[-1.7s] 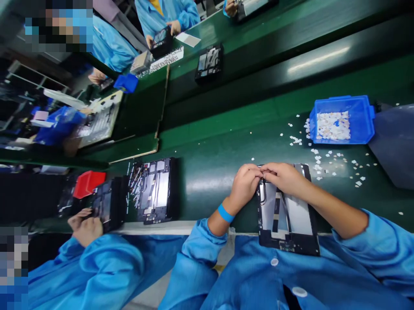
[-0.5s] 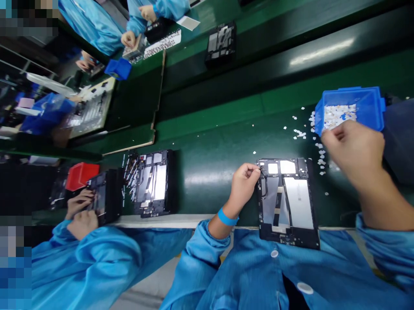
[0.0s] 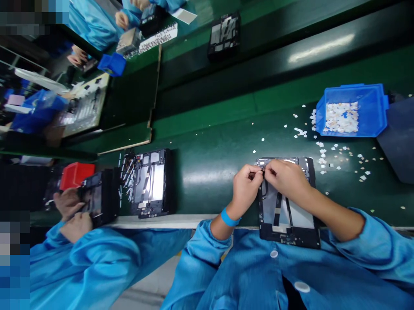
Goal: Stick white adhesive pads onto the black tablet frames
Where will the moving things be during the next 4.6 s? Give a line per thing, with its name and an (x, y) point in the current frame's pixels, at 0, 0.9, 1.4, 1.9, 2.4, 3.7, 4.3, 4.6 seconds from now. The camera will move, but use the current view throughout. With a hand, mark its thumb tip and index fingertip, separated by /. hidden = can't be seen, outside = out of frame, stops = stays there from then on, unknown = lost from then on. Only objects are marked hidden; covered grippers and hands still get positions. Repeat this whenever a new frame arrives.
left hand: (261, 172)/(261, 173) (262, 171)/(261, 172) (250, 169)/(255, 165) (253, 171)/(261, 165) stops
right hand: (268, 170)/(267, 175) (277, 166)/(276, 171) (277, 159)/(278, 164) (268, 160)/(275, 170) (267, 160)/(274, 168) (267, 160)/(273, 167) (270, 160)/(271, 162) (277, 172)/(265, 170)

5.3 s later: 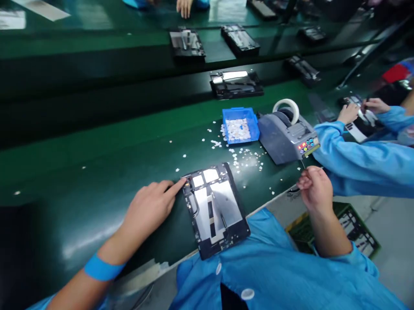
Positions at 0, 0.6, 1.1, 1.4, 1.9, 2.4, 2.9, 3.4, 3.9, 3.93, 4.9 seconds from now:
small piece of white tape: (303, 166) (293, 172) (199, 192) (182, 189) hidden hidden hidden hidden hidden hidden hidden
left hand: (176, 193)/(186, 180) (186, 193)/(193, 184) (193, 192)/(193, 194) (178, 193)/(180, 194) (187, 193)/(190, 194) (190, 182)/(192, 185) (190, 180)/(192, 184) (190, 181)/(192, 181) (188, 181)/(188, 179) (188, 181)/(188, 179) (190, 184)/(185, 175)
right hand: (297, 171)/(297, 173) (290, 169)/(292, 173) (209, 193)/(206, 194) (207, 182)/(197, 181) (207, 182)/(196, 179) (207, 179)/(197, 179) (207, 179)/(196, 179) (207, 180)/(196, 179) (208, 179)/(197, 179) (208, 179)/(197, 179) (208, 178)/(199, 176)

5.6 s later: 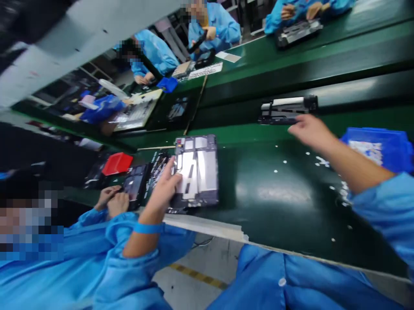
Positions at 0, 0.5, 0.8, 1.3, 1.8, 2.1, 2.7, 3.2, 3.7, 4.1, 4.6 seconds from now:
black tablet frame: (195, 171) (177, 180) (186, 176) stops
black tablet frame: (287, 110) (296, 155) (303, 195) (314, 223) stops
left hand: (185, 174)/(178, 159) (188, 172)/(184, 161) (278, 185)/(268, 172) (277, 187)/(283, 177) (279, 184)/(286, 180) (281, 186)/(285, 184) (281, 187)/(282, 187) (284, 192)/(286, 193) (284, 187)/(280, 187) (283, 190)/(282, 191) (284, 189)/(282, 191)

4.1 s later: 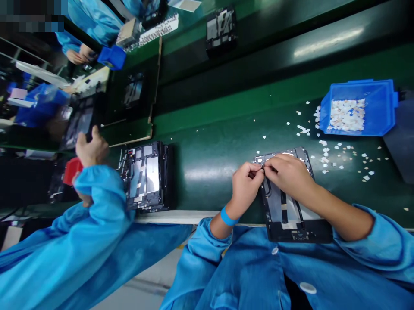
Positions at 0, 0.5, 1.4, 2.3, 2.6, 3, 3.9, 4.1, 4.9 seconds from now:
small piece of white tape: hidden hidden hidden hidden hidden hidden outside (310, 180) (262, 159)
left hand: (261, 171)/(261, 172) (263, 170)/(261, 172) (253, 169)/(257, 162) (257, 169)/(261, 166) (251, 169)/(259, 161) (251, 171)/(259, 161) (263, 171)/(263, 160) (294, 183)/(291, 174) (260, 173)/(261, 175)
right hand: (268, 165)/(268, 171) (338, 126)/(334, 130) (266, 157)/(271, 164) (271, 157)/(267, 158) (275, 169)/(263, 166) (298, 172)/(286, 167) outside (316, 185)/(312, 190) (279, 161)/(267, 158)

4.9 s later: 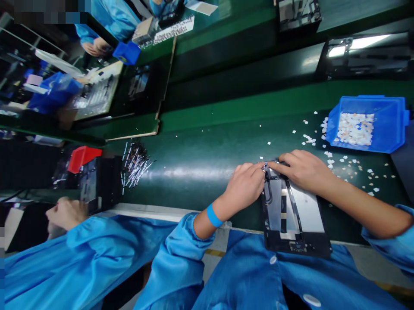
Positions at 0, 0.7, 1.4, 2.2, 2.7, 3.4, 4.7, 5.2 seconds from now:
black tablet frame: (294, 208) (294, 208) (294, 208) (294, 208) (294, 208) (294, 208) (294, 208) (287, 203)
left hand: (263, 179)/(263, 181) (265, 164)/(265, 169) (264, 182)/(265, 184) (264, 172)/(264, 176) (264, 162)/(265, 167) (263, 162)/(265, 167) (260, 180)/(269, 169) (259, 207)/(256, 183)
right hand: (283, 169)/(270, 165) (284, 166)/(270, 163) (284, 168)/(271, 164) (283, 167)/(271, 163) (283, 166)/(271, 164) (284, 166)/(271, 164) (283, 167)/(271, 163) (305, 206)/(296, 191)

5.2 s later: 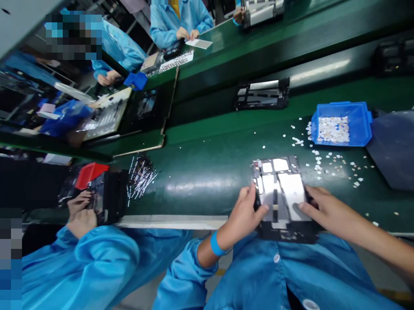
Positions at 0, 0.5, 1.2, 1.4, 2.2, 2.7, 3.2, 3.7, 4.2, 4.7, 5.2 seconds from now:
black tablet frame: (283, 198) (195, 183) (172, 179) stops
black tablet frame: (262, 95) (270, 143) (279, 199) (283, 198) (291, 197) stops
left hand: (259, 205)/(255, 184) (186, 184)/(183, 172) (238, 179)/(233, 166) (252, 177)/(248, 160) (262, 175)/(260, 157) (261, 167)/(263, 167) (261, 169)/(263, 165) (258, 170)/(259, 172) (257, 170)/(257, 171) (259, 170)/(259, 172) (259, 169)/(261, 170)

